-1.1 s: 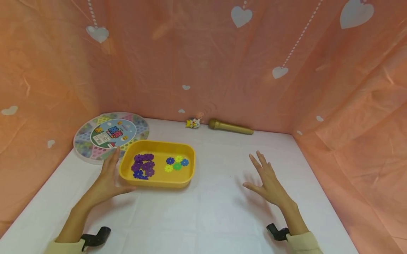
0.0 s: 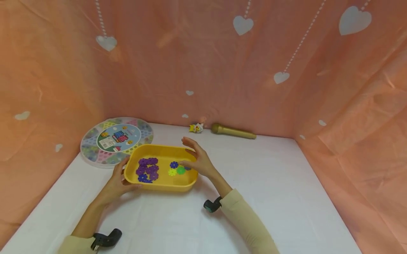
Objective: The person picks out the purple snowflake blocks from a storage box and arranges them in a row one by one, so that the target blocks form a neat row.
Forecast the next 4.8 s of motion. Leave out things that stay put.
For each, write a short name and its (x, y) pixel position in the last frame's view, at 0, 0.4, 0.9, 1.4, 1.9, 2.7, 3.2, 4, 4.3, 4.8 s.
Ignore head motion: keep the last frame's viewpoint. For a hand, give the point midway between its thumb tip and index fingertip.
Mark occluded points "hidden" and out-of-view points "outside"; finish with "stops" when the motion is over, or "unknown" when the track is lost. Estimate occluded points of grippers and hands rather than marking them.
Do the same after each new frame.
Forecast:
purple snowflake block: hidden hidden hidden (152, 163) (154, 160) (208, 156) (208, 168) stops
right hand: (179, 150) (160, 150) (147, 154) (145, 163) (145, 164) (203, 155) (203, 168) (193, 148) (170, 143) (150, 147)

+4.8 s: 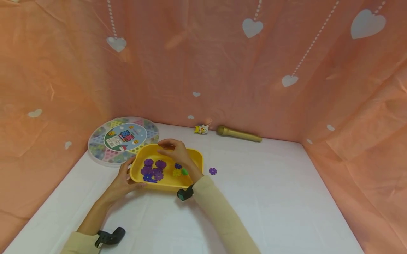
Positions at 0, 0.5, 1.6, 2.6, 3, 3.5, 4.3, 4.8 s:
purple snowflake block: (161, 164) (161, 164) (161, 164) (180, 153) (222, 158) (221, 170) stops
right hand: (156, 147) (155, 149) (154, 164) (175, 153) (217, 158) (217, 171) (195, 149) (160, 155)

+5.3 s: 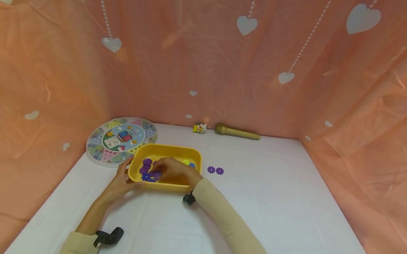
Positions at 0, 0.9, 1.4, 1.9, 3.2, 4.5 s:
purple snowflake block: (156, 173) (155, 171) (206, 153) (228, 169) (229, 173) (229, 173)
right hand: (151, 176) (154, 171) (203, 150) (226, 164) (183, 145) (143, 164)

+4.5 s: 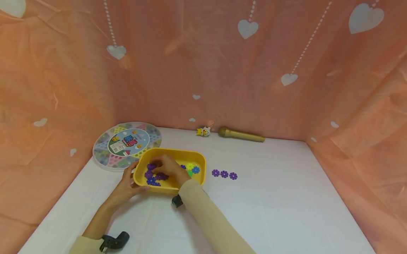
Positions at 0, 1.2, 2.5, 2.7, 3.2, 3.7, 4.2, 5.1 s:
purple snowflake block: (151, 167) (172, 152) (241, 176) stops
right hand: (148, 168) (169, 153) (236, 168) (221, 156) (173, 145) (150, 155) (146, 164) (146, 167)

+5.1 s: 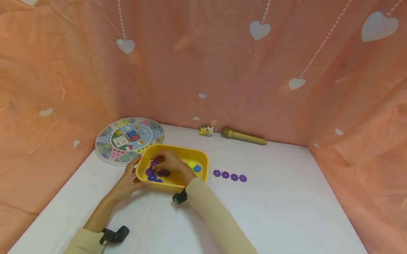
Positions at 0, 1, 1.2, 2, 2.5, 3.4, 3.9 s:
purple snowflake block: (155, 163) (235, 157) (249, 164) (252, 177) stops
right hand: (149, 164) (230, 158) (244, 164) (247, 179) (234, 157) (154, 154) (147, 165)

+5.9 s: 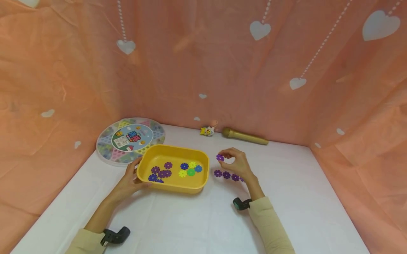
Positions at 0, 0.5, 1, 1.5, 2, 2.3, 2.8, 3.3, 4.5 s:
purple snowflake block: (220, 158) (258, 172) (261, 179) stops
purple snowflake block: (162, 174) (162, 174) (162, 174) (162, 174) (162, 174) (162, 174) (161, 173) (161, 168) (258, 166)
right hand: (217, 158) (255, 173) (258, 181) (251, 166) (181, 152) (161, 155) (156, 173) (156, 169) (254, 165)

